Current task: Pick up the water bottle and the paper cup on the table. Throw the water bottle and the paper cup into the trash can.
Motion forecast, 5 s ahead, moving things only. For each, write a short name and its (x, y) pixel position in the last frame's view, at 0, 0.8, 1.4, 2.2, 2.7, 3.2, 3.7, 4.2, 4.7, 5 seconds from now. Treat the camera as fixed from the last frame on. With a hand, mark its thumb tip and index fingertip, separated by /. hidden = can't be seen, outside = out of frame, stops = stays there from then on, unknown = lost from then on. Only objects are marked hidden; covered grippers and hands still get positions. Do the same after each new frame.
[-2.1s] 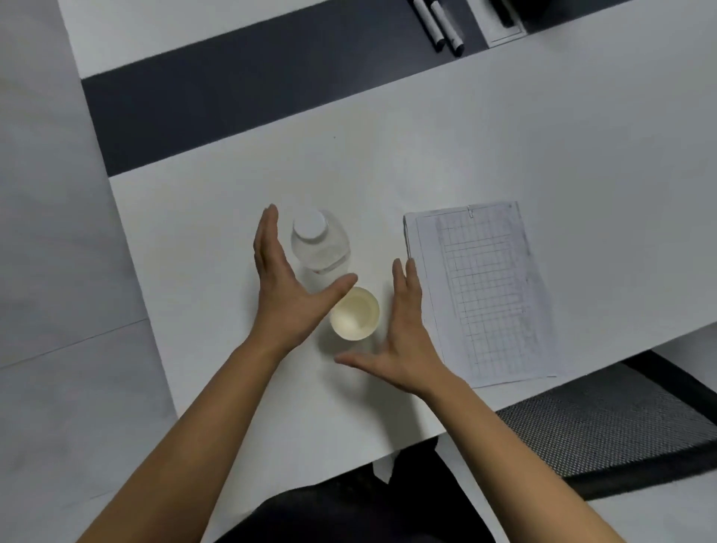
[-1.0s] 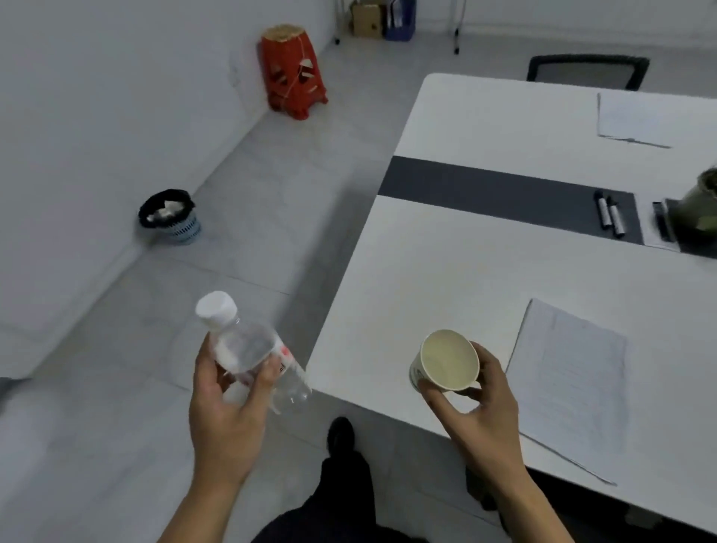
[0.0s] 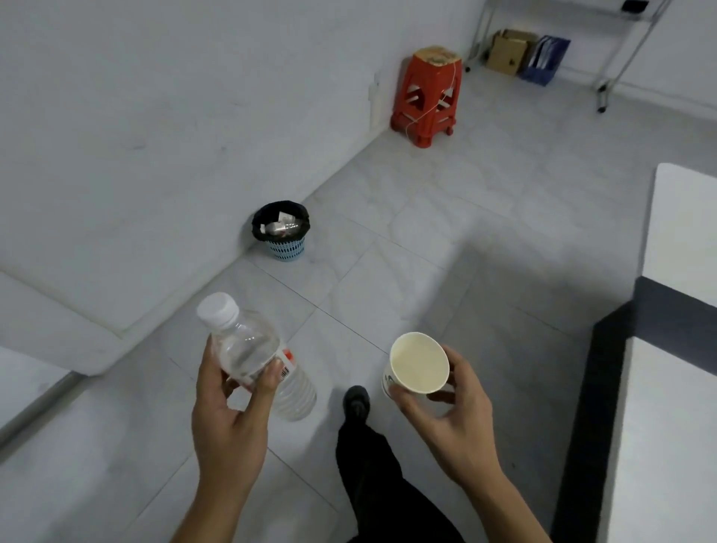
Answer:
clear water bottle with white cap: (259, 360) (189, 114) (220, 124) (271, 212) (257, 125) hidden hidden hidden hidden hidden
white paper cup: (416, 366) (279, 114) (264, 133) (289, 221) (289, 221) (289, 221) (289, 221) hidden hidden hidden
left hand: (277, 367)/(238, 329) (197, 109)/(180, 110) (228, 121)/(218, 122) (270, 220)/(262, 213) (262, 123)/(261, 123) (239, 54)/(248, 46) (237, 128)/(264, 131) (227, 318)/(269, 321) outside unknown
right hand: (393, 393)/(427, 349) (266, 124)/(288, 111) (253, 138)/(270, 132) (282, 219)/(296, 225) (302, 128)/(299, 135) (271, 87)/(283, 83) (168, 214)/(181, 237) (119, 455)/(106, 516) outside unknown

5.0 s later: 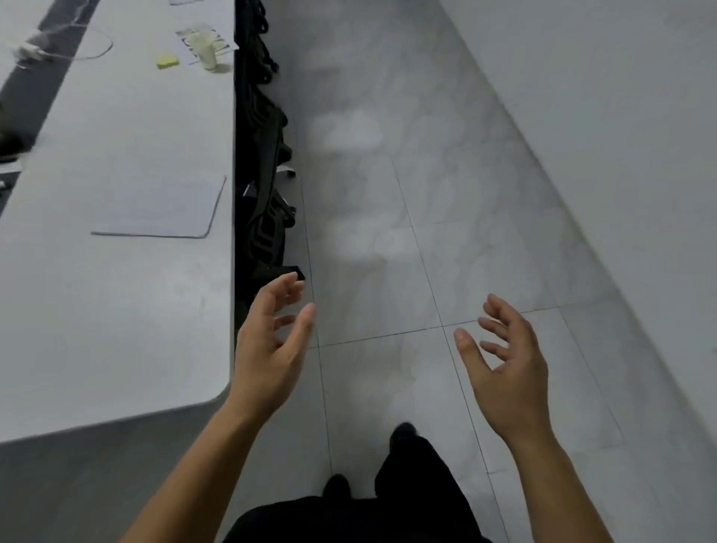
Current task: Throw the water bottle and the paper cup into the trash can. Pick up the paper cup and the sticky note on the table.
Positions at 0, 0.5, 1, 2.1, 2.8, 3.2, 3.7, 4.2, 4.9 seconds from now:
white paper cup: (206, 55) (206, 55) (206, 55) (206, 55) (206, 55) (204, 57) (189, 22) outside outside
yellow sticky note pad: (167, 62) (167, 62) (167, 62) (167, 62) (167, 62) (169, 61) (164, 9) outside outside
left hand: (309, 310)/(298, 276) (346, 114)/(329, 106) (311, 19)/(295, 8) outside (198, 25)/(191, 47) (197, 41)/(192, 59) (186, 8)/(172, 18) outside outside
right hand: (460, 335)/(488, 300) (438, 118)/(444, 97) (383, 17)/outside outside (174, 44)/(157, 50) (178, 56)/(157, 62) (172, 8)/(148, 9) outside outside

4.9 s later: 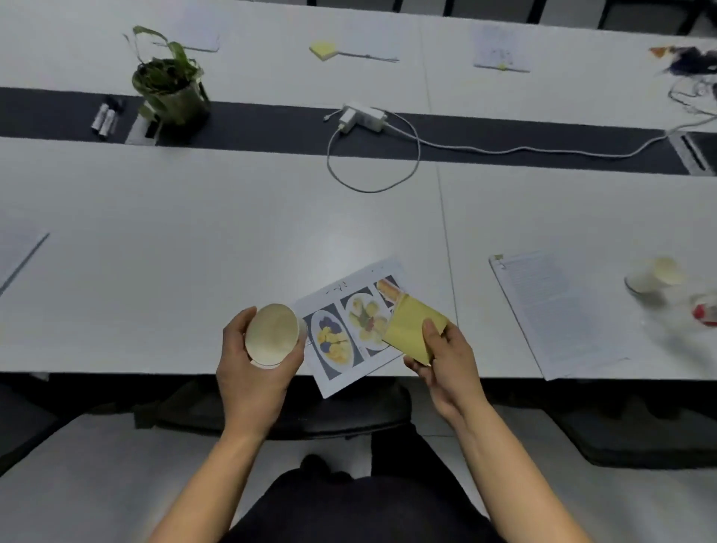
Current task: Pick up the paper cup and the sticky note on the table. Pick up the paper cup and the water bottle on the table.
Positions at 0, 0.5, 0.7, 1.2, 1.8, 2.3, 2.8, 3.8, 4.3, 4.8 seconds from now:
white paper cup: (274, 335) (395, 283) (429, 270) (517, 266) (639, 256) (691, 263) (648, 300) outside outside hidden
yellow sticky note pad: (414, 328) (469, 335) (465, 336) (472, 336) (472, 336) (472, 336) (472, 336) (472, 336) hidden hidden
white paper cup: (654, 277) (654, 277) (654, 277) (654, 277) (654, 277) (654, 277) (632, 313) outside outside hidden
clear water bottle with white cap: (697, 312) (697, 312) (697, 312) (697, 312) (697, 312) outside outside (419, 505) outside outside
left hand: (306, 339)/(257, 308) (419, 297)/(388, 257) (453, 282)/(420, 245) (546, 281)/(512, 240) (665, 276)/(635, 231) (714, 280)/(690, 243) (675, 315)/(647, 281) outside outside unknown
right hand: (427, 322)/(422, 318) (476, 337)/(479, 323) (485, 341)/(484, 328) (596, 338)/(640, 336) (699, 303)/outside outside outside outside/(420, 507) outside outside

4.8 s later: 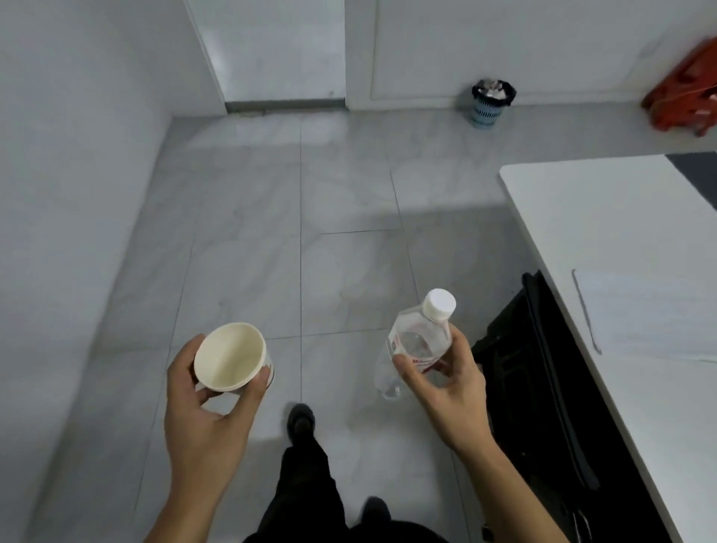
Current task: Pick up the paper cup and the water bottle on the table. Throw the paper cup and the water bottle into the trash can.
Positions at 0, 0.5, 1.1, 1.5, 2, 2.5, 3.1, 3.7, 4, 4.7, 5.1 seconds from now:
white paper cup: (233, 358) (300, 116) (390, 14) outside outside outside (506, 38) (501, 102) stops
white paper cup: (244, 373) (300, 121) (394, 17) outside outside outside (507, 38) (497, 102) stops
clear water bottle with white cap: (414, 343) (415, 153) (467, 31) outside outside outside (538, 26) (523, 79) (523, 76) (502, 74) (501, 74)
left hand: (269, 381)/(211, 338) (314, 115)/(294, 88) (408, 6)/outside outside outside outside (514, 28)/(513, 26) (507, 92)/(506, 94) (508, 80)/(505, 81) (489, 68)/(486, 69) outside
right hand: (401, 363)/(427, 325) (398, 156)/(428, 143) (458, 30)/(475, 25) outside outside outside (535, 20)/(544, 28) (521, 73)/(526, 82) (522, 70)/(526, 79) (504, 70)/(510, 80) (558, 6)/(565, 13)

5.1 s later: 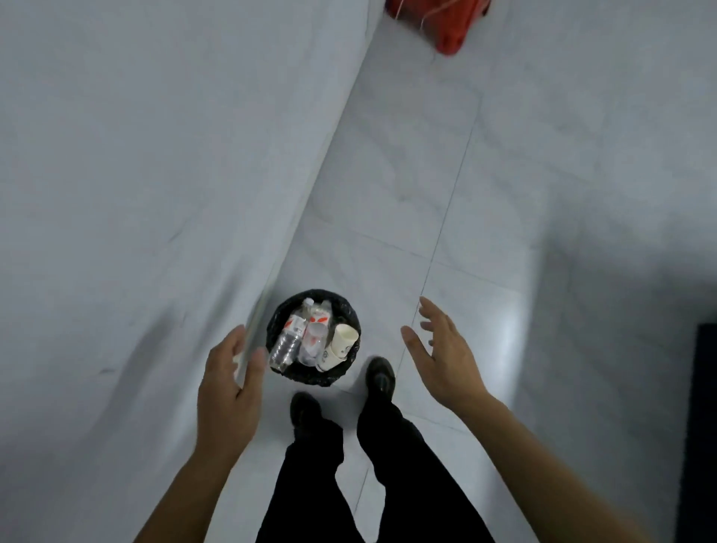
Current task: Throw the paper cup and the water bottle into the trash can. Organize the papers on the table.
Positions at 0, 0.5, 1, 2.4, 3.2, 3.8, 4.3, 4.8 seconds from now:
left hand: (261, 350)/(245, 327) (354, 529)/(350, 452) outside unknown
right hand: (406, 329)/(421, 298) (611, 539)/(654, 487) outside unknown

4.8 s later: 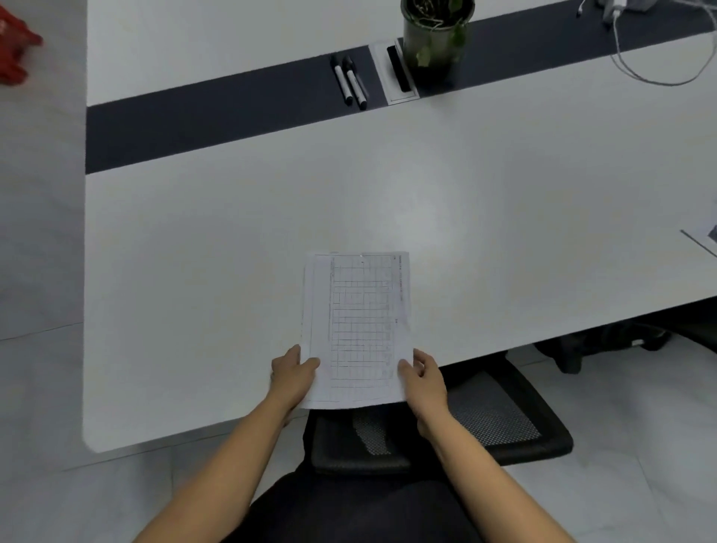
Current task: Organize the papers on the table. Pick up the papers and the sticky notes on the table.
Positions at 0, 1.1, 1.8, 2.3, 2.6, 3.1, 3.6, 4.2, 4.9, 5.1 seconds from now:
clipped papers with printed grid: (356, 329) (197, 271) (200, 294) (192, 288) (192, 288) (192, 288) hidden hidden hidden hidden
papers with food photos: (705, 233) (705, 233) (705, 233) (705, 233) (705, 233) (705, 233) (705, 233) (705, 233) (705, 233) outside
left hand: (315, 362)/(299, 365) (79, 363)/(66, 346) (123, 369)/(111, 347) (76, 335)/(79, 306) (183, 346)/(195, 307) outside outside outside outside outside
right hand: (401, 364)/(408, 354) (207, 295)/(216, 274) (202, 312)/(221, 295) (195, 329)/(225, 306) (303, 500)/(355, 470) outside outside outside outside outside

